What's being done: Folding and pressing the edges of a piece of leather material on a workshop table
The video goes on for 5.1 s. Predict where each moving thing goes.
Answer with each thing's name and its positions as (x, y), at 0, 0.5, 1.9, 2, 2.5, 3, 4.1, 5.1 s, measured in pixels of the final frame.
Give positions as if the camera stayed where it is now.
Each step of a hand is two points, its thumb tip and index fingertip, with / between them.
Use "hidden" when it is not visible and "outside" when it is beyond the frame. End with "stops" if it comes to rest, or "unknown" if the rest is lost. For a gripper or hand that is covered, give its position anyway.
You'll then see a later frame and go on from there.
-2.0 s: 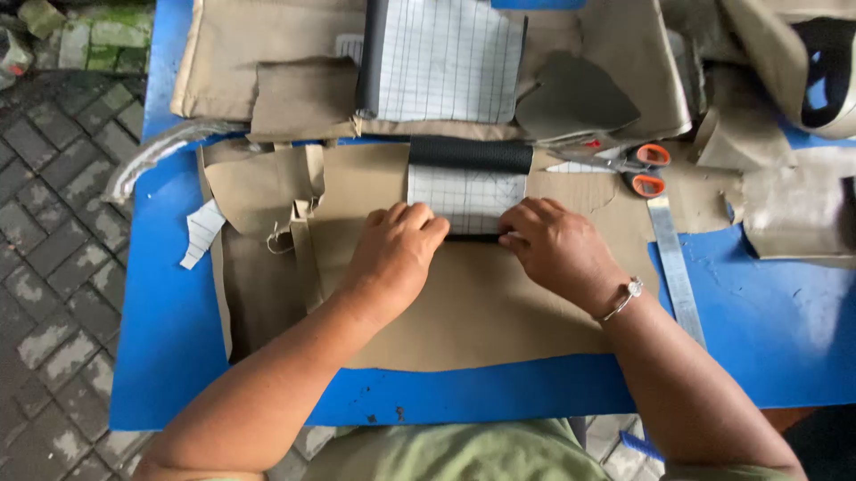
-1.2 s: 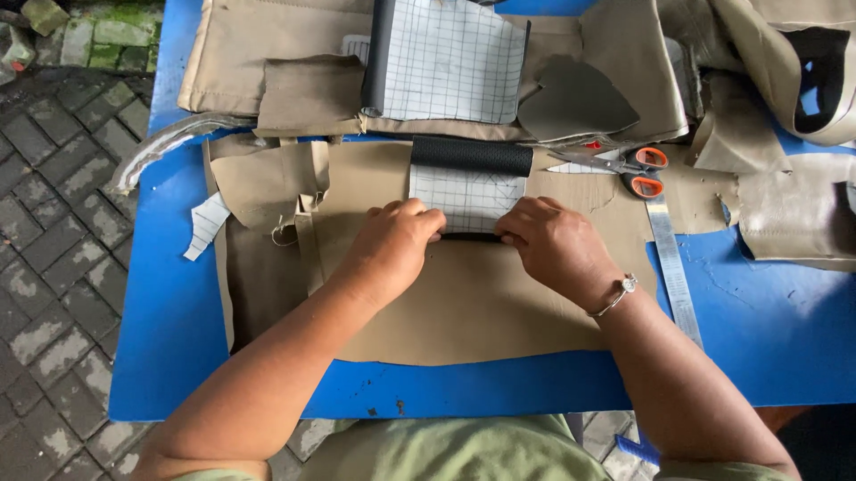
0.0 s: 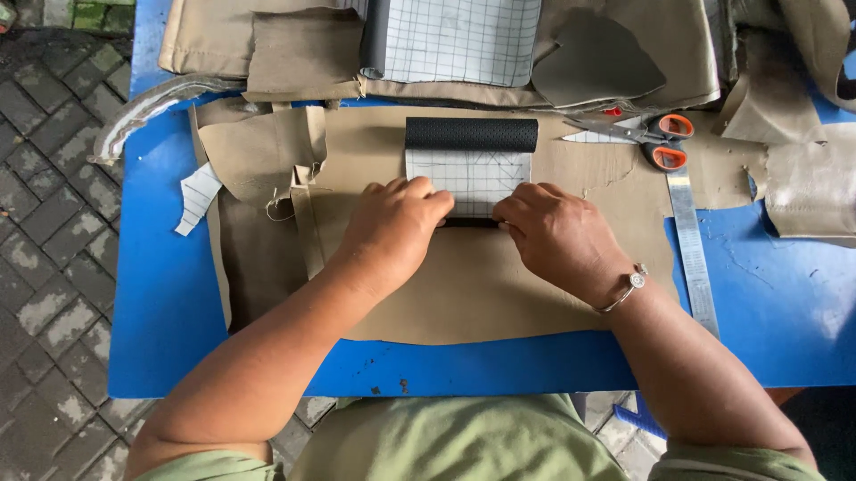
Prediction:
left hand: (439, 216)/(437, 216) (455, 234)/(444, 237) (450, 233)/(448, 235) (446, 228)/(448, 232) (448, 224)/(456, 221) (458, 252)/(460, 242) (496, 271)/(496, 228) (482, 265)/(484, 231)
right hand: (511, 230)/(509, 220) (506, 240)/(509, 229) (496, 247)/(499, 236) (492, 243)/(500, 234) (497, 232)/(497, 227) (496, 231)/(499, 225) (511, 234)/(515, 223) (510, 235)/(511, 223)

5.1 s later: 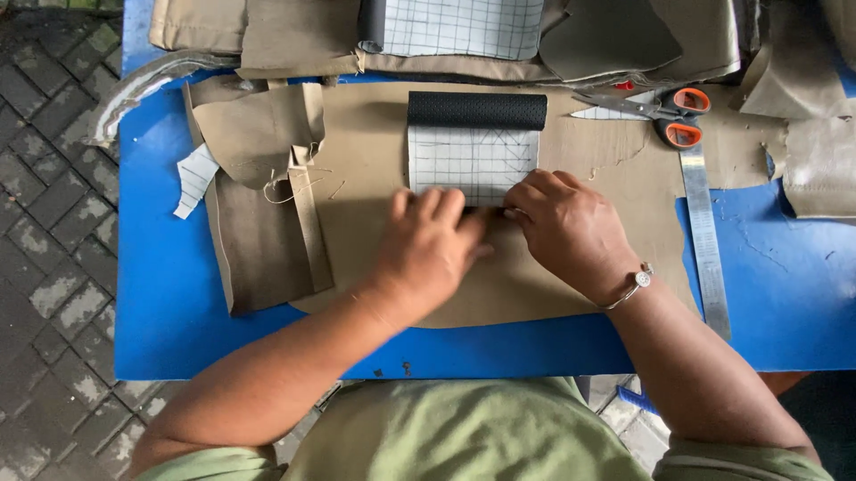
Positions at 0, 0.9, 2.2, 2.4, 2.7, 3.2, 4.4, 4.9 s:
small white marking pen: hidden hidden hidden hidden (529, 210) (449, 172) (432, 163) (468, 187)
left hand: (485, 249)/(487, 213) (435, 219)/(431, 212) (512, 276)/(491, 215) (508, 280)/(492, 218) (509, 277)/(492, 215) (512, 279)/(491, 218) (506, 275)/(494, 213) (505, 273)/(482, 227)
right hand: (514, 217)/(515, 206) (510, 218)/(513, 204) (509, 207)/(522, 195) (509, 212)/(523, 203) (514, 215)/(525, 201) (439, 149)/(427, 166) (414, 162)/(415, 168) (448, 198)/(447, 190)

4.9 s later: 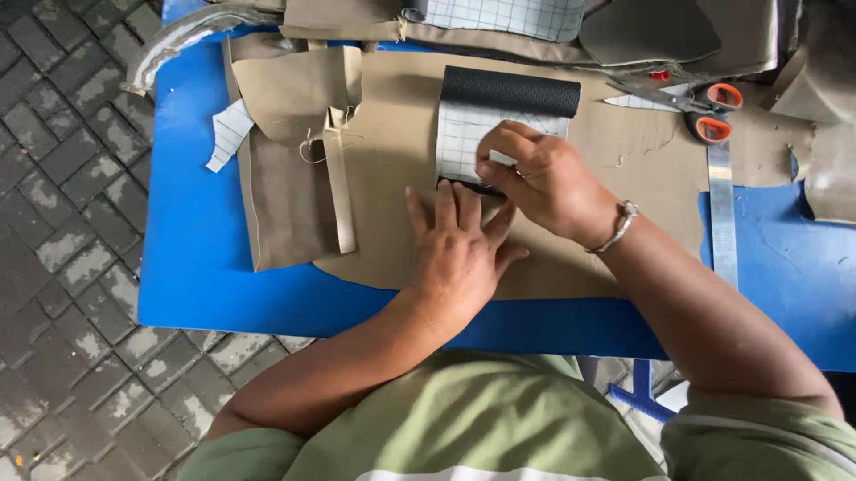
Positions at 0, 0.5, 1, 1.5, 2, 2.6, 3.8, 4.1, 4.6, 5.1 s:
small white marking pen: (502, 159) (538, 163) (544, 197) (545, 192) (543, 183) (539, 197) (535, 193) hidden hidden hidden
left hand: (526, 250)/(509, 203) (523, 251)/(519, 198) (477, 200)/(508, 198) (459, 180)/(465, 186) (474, 186)/(464, 181) (469, 193)/(464, 185) (469, 188)/(468, 176) (474, 183)/(464, 180) (461, 177)/(455, 184) (465, 175)/(461, 171)
right hand: (481, 169)/(480, 160) (521, 170)/(526, 158) (535, 215)/(535, 193) (538, 202)/(537, 197) (534, 201)/(538, 176) (531, 205)/(538, 193) (525, 201)/(524, 186) (527, 195)/(527, 185) (535, 199)/(533, 187) (540, 190)/(538, 183)

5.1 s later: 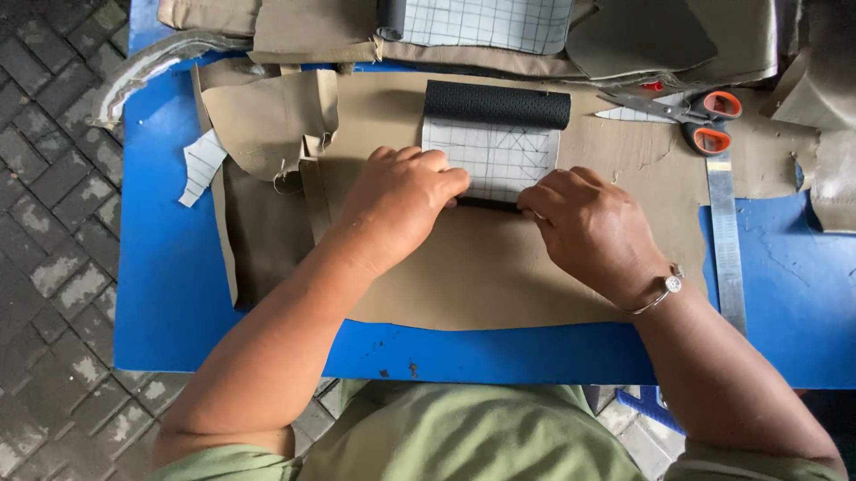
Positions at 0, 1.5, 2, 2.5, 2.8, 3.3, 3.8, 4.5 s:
small white marking pen: hidden (540, 193) (449, 165) (474, 182) (510, 187) hidden hidden hidden
left hand: (453, 201)/(447, 197) (526, 258)/(499, 201) (521, 262)/(495, 208) (517, 265)/(498, 205) (516, 264)/(498, 203) (516, 264)/(500, 204) (494, 223)/(493, 207) (462, 188)/(461, 204)
right hand: (531, 214)/(529, 207) (529, 191)/(532, 185) (433, 129)/(426, 144) (467, 161)/(461, 164) (501, 165)/(503, 168) (511, 175)/(512, 169) (539, 190)/(541, 184) (535, 200)/(532, 188)

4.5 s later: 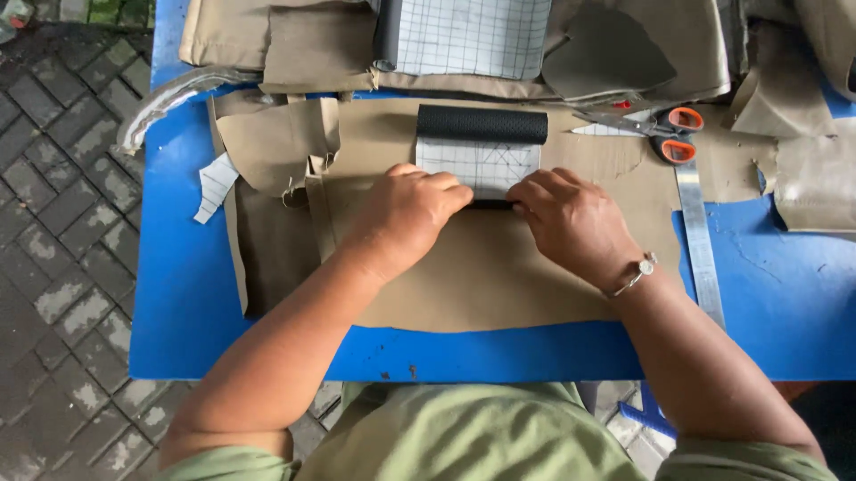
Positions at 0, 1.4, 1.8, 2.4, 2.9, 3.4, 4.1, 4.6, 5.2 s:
small white marking pen: hidden (542, 190) (503, 140) (519, 140) hidden hidden hidden hidden hidden
left hand: (453, 199)/(453, 214) (508, 266)/(486, 198) (506, 263)/(485, 196) (485, 247)/(484, 208) (457, 202)/(454, 210) (451, 209)/(455, 221) (457, 229)/(455, 222) (454, 213)/(450, 225) (449, 210)/(445, 222)
right hand: (521, 210)/(517, 198) (529, 204)/(529, 168) (474, 150)/(469, 110) (500, 153)/(503, 132) (502, 217)/(505, 198) (498, 185)/(500, 130) (496, 235)/(508, 223) (500, 221)/(513, 222) (507, 224)/(517, 220)

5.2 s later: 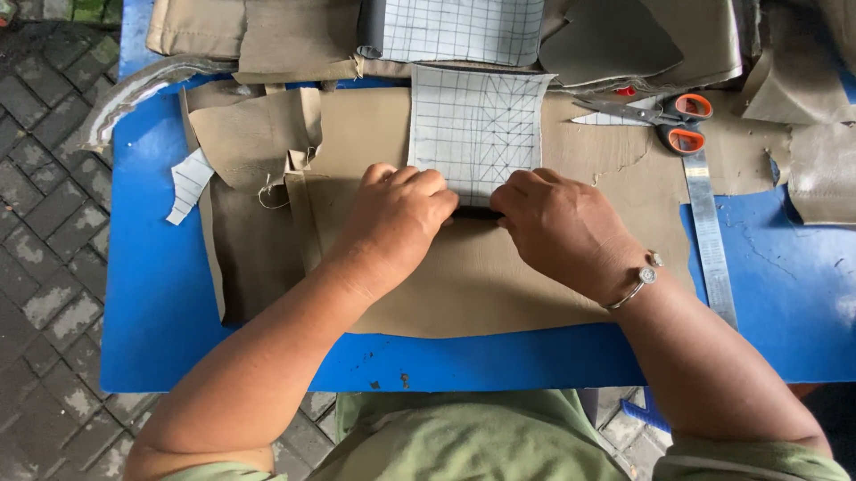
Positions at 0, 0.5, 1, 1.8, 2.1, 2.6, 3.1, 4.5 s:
left hand: (441, 208)/(437, 221) (436, 213)/(439, 217) (440, 220)/(439, 213) (448, 214)/(438, 204) (448, 212)/(438, 204) (447, 213)/(438, 205) (446, 212)/(437, 206) (447, 225)/(441, 219)
right hand: (503, 222)/(514, 217) (503, 220)/(507, 216) (502, 213)/(503, 210) (506, 208)/(512, 202) (507, 209)/(510, 202) (506, 214)/(512, 203) (504, 211)/(507, 199) (510, 218)/(514, 212)

